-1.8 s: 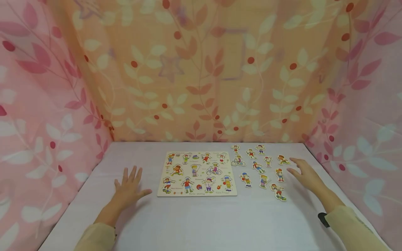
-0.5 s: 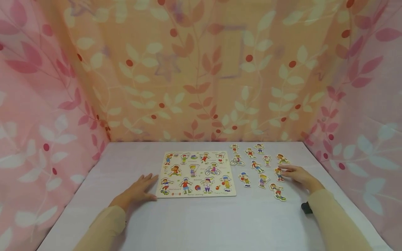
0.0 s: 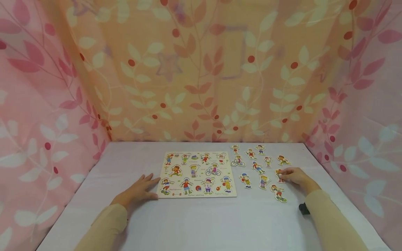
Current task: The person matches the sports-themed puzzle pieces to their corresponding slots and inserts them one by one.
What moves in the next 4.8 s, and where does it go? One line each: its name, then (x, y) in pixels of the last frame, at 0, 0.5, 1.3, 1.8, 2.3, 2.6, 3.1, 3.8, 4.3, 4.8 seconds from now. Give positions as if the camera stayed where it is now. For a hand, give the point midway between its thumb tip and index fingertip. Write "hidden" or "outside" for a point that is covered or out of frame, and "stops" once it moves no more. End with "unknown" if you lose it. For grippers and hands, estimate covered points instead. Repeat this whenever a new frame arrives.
basketball player puzzle piece: (280, 176) (279, 176) (267, 164) (255, 161) (248, 160) (243, 160) (236, 158) (229, 159) (222, 158) (215, 158)
right hand: (280, 177) (279, 176) (266, 166) (254, 162) (248, 160) (243, 160) (236, 160) (227, 158) (219, 158) (214, 158)

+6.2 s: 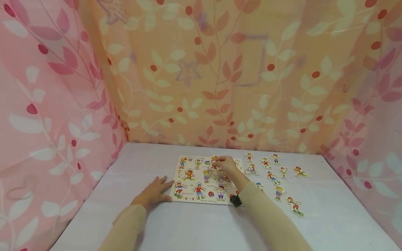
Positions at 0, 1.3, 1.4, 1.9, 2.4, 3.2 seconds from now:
basketball player puzzle piece: (214, 162) (196, 162) (195, 162) (189, 161) (184, 162) hidden
right hand: (212, 163) (193, 162) (192, 162) (186, 162) (181, 163) unknown

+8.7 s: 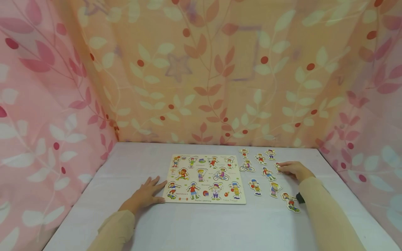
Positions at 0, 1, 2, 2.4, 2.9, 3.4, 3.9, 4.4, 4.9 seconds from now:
child in green puzzle piece: (279, 167) (279, 167) (277, 164) (268, 164) (259, 165) (249, 164) (240, 164) (230, 165) (222, 164)
right hand: (279, 169) (280, 168) (275, 164) (268, 165) (258, 166) (248, 165) (238, 165) (229, 165) (220, 165)

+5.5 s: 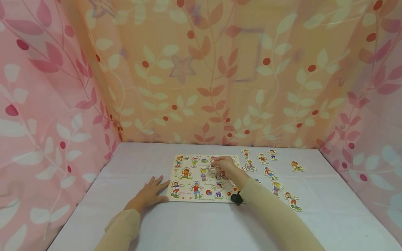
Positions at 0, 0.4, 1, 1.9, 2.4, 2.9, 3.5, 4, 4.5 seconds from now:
child in green puzzle piece: (214, 163) (207, 161) (197, 161) stops
right hand: (210, 163) (204, 160) (195, 161) (197, 160) (210, 153) (229, 148) (251, 145) (261, 149) (261, 155)

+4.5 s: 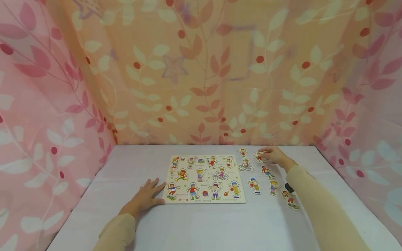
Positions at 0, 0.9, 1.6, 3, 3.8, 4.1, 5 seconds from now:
soccer player in red puzzle piece: (259, 158) (259, 158) (260, 158) (235, 161) (218, 162) (214, 163) (212, 162)
right hand: (258, 155) (260, 157) (262, 158) (235, 158) (218, 160) (214, 161) (212, 163)

